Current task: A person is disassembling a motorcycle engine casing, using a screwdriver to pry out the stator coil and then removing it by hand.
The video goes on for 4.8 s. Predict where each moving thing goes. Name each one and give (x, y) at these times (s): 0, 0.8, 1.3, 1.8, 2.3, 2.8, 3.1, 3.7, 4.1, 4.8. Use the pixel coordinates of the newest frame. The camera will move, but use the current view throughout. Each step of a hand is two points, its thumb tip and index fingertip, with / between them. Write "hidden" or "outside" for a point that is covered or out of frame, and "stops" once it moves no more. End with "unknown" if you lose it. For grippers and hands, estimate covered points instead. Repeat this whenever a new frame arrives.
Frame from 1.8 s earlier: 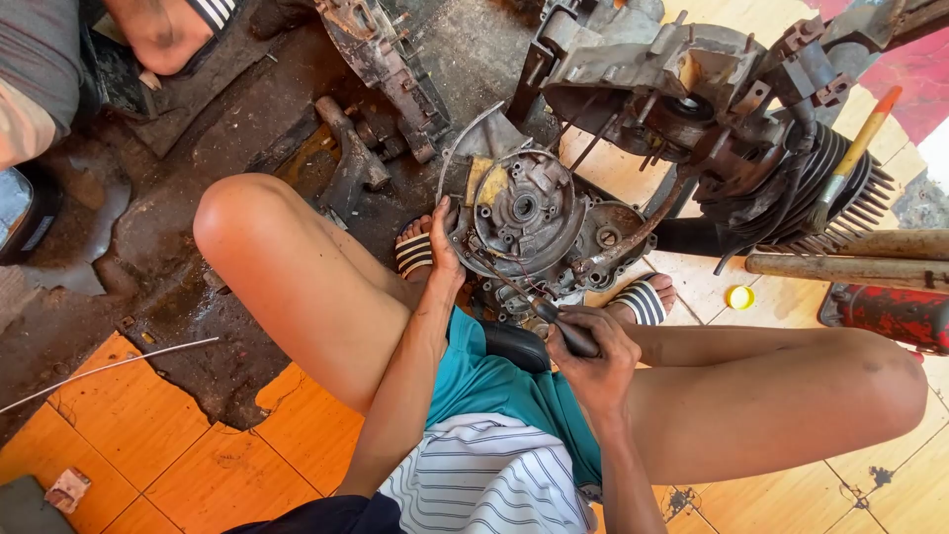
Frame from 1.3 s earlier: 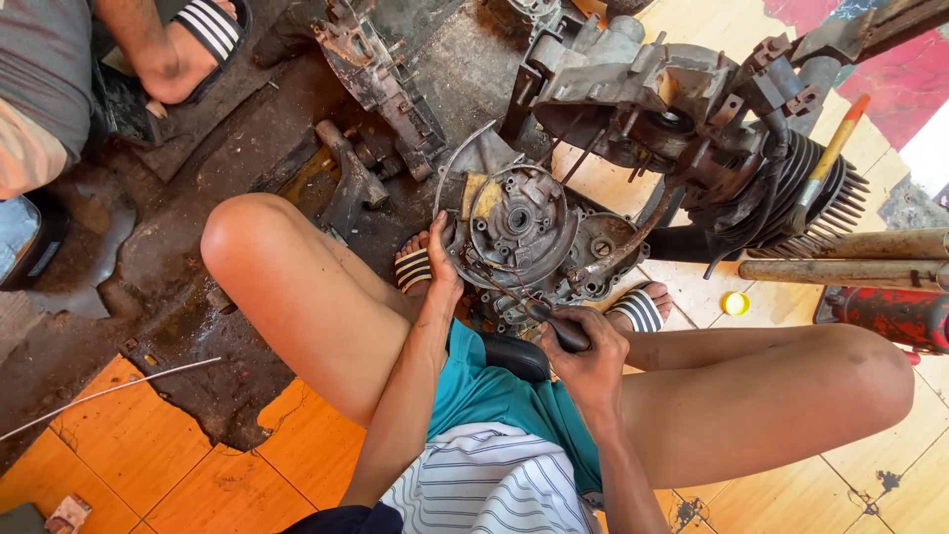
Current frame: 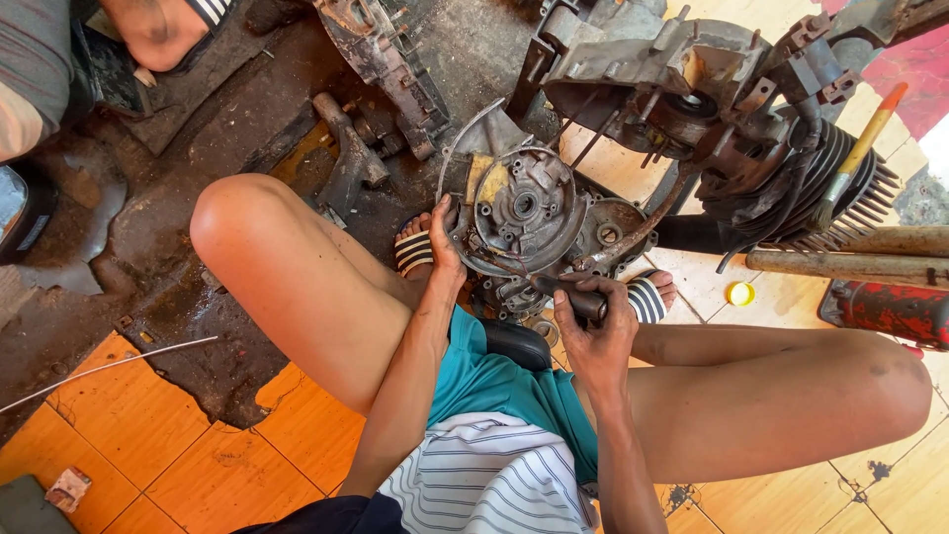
black-handled screwdriver: (556, 289) (539, 314) (540, 280) (556, 265) (551, 276) (555, 277) (557, 269) (567, 253) stops
left hand: (439, 203)/(442, 197) (440, 202)/(443, 195) (440, 201)/(443, 195) (442, 198)/(446, 196) (443, 198)/(446, 199) (439, 196)/(442, 199) (441, 195)/(441, 201) (442, 196)/(443, 201) (414, 214)/(440, 213) (455, 234)/(467, 224)
right hand: (555, 289)/(579, 287) (520, 320)/(538, 311) (530, 276)/(553, 272) (573, 252)/(551, 264) (561, 256)/(545, 289) (542, 293)/(546, 304) (578, 233)/(570, 256) (564, 224)/(567, 241) (537, 259)/(546, 268) (551, 259)/(577, 250)

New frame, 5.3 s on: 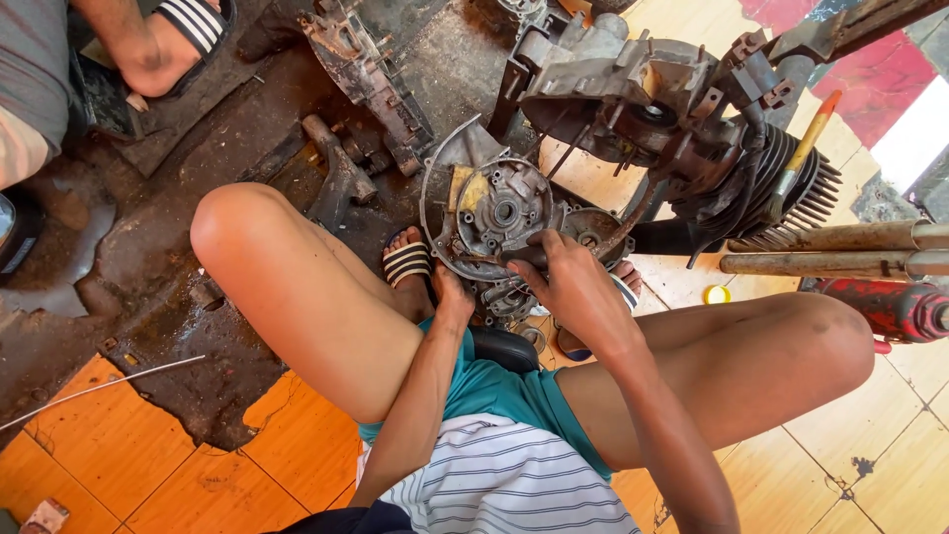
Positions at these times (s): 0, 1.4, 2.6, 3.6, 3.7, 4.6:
black-handled screwdriver: (531, 255) (508, 250) (515, 256) (563, 240) (576, 229) (577, 219)
left hand: (448, 242)/(459, 235) (434, 255)/(444, 242) (436, 250)/(441, 238) (439, 271)/(416, 256) (436, 256)/(428, 249) (438, 226)/(451, 249)
right hand: (515, 268)/(534, 246) (530, 270)/(506, 255) (540, 288)/(532, 260) (601, 263)/(602, 225) (616, 260)/(623, 228) (579, 252)/(589, 245)

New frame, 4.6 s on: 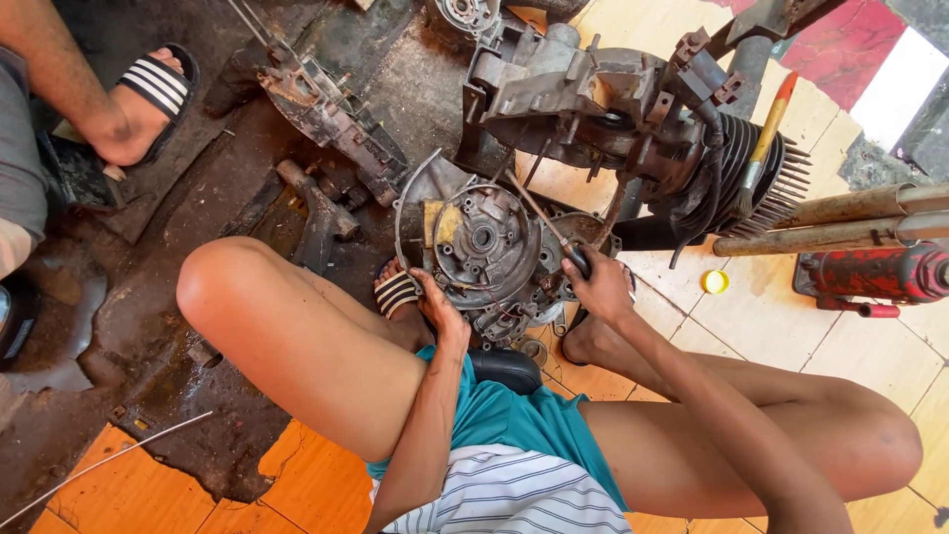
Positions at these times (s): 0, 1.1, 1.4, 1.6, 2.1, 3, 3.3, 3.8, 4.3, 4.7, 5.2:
black-handled screwdriver: (555, 231) (552, 296) hidden hidden hidden (540, 249) (536, 245) (530, 236) hidden hidden hidden
engine casing half with round flywheel housing: (482, 258) (481, 266) (480, 264) (478, 262) (474, 262) (457, 266) (444, 271) (435, 256) (446, 240) (440, 239) (447, 224)
left hand: (415, 260)/(434, 277) (413, 267)/(418, 277) (405, 262)/(409, 272) (413, 268)/(422, 277) (406, 253)/(416, 266) (418, 257)/(421, 271) (423, 265)/(382, 256) (405, 243)/(367, 237) (400, 220)/(377, 220) (391, 232)/(374, 231) (390, 232)/(376, 227)
right hand: (560, 265)/(571, 255) (549, 303)/(564, 292) (597, 270)/(592, 264) (577, 249)/(582, 257) (582, 259)/(568, 269) (545, 271)/(538, 283) (524, 270)/(521, 284) (504, 246)/(506, 258) (515, 219)/(512, 230) (511, 208)/(509, 218) (523, 181)/(509, 197)

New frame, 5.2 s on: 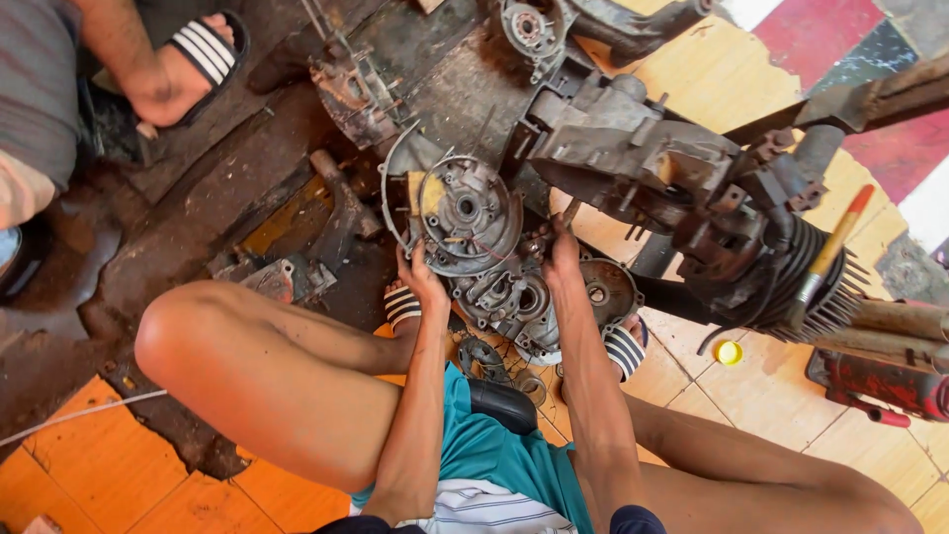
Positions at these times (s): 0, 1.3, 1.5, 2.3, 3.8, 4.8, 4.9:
black-handled screwdriver: hidden hidden hidden (562, 262) (562, 282) stops
engine casing half with round flywheel housing: (474, 240) (478, 203) stops
left hand: (417, 243)/(404, 233) (430, 192)/(421, 196) (430, 192)/(422, 196) (454, 216)/(427, 216) (479, 324)/(466, 317) (466, 315)/(425, 302) (465, 324)/(441, 315)
right hand: (561, 212)/(544, 226) (558, 195)/(552, 203) (558, 192)/(560, 206) (555, 269)/(563, 274) (559, 287)/(566, 286) (552, 289)/(560, 286) (551, 289)/(561, 285)

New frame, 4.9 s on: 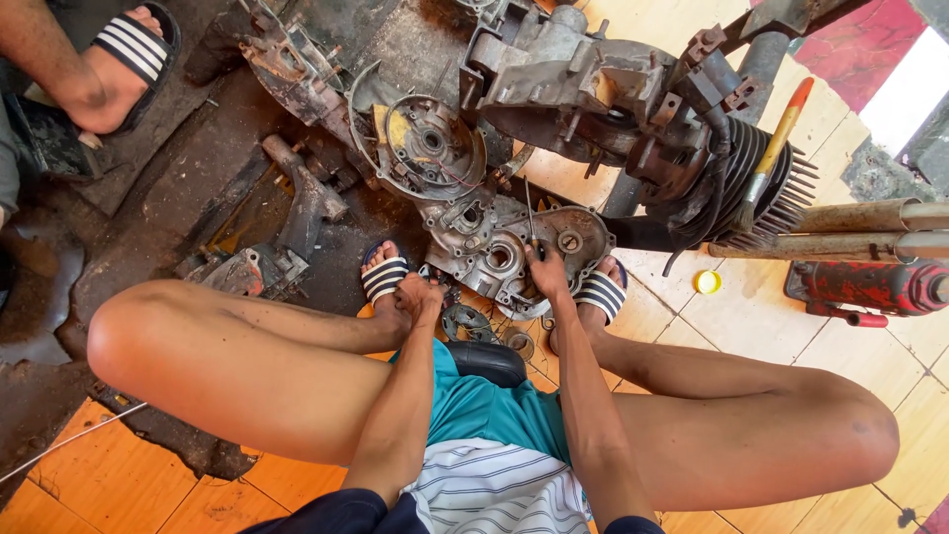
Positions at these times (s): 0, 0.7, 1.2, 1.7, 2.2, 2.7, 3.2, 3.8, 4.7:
black-handled screwdriver: (534, 236) (535, 236) (535, 233) (533, 231) (533, 228) (547, 219) (542, 243) (536, 254) hidden
round stator plate with copper coils: (430, 282) (440, 292) (443, 305) (450, 315) (470, 315) (490, 264) (496, 209) (490, 208) (535, 216)
left hand: (448, 293)/(424, 288) (453, 293)/(426, 288) (461, 302)/(428, 300) (470, 311)/(435, 304) (478, 328)/(451, 324) (486, 273)/(468, 256) (482, 228)/(470, 210) (427, 191)/(475, 185) (489, 195)/(513, 180)
right hand: (527, 245)/(537, 241) (527, 240)/(540, 237) (527, 241)/(541, 237) (525, 246)/(539, 241) (525, 249)/(541, 241) (546, 236)/(552, 232) (536, 261)/(549, 245) (532, 262)/(545, 239) (544, 246)/(592, 210)

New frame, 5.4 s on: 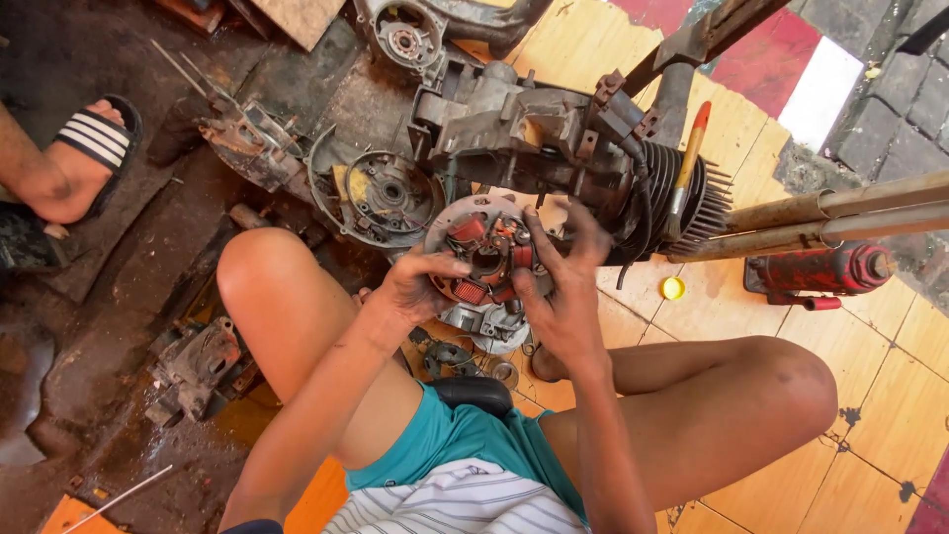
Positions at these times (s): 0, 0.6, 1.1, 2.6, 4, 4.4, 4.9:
black-handled screwdriver: hidden hidden (528, 281) (528, 281) (576, 345) (572, 340) (557, 354)
round stator plate with copper coils: (485, 251) (467, 249) (457, 247) (448, 258) (445, 240) (445, 245) (438, 236)
left hand: (479, 270)/(481, 233) (415, 244)/(459, 217) (396, 248)/(446, 204) (432, 292)/(455, 199) (403, 239)/(442, 179) (426, 259)/(455, 191) (385, 219)/(429, 178)
right hand: (518, 274)/(524, 212) (503, 301)/(521, 294) (508, 288)/(525, 277) (509, 288)/(520, 277) (623, 409)/(647, 389) (623, 397)/(640, 380) (611, 382)/(625, 382)

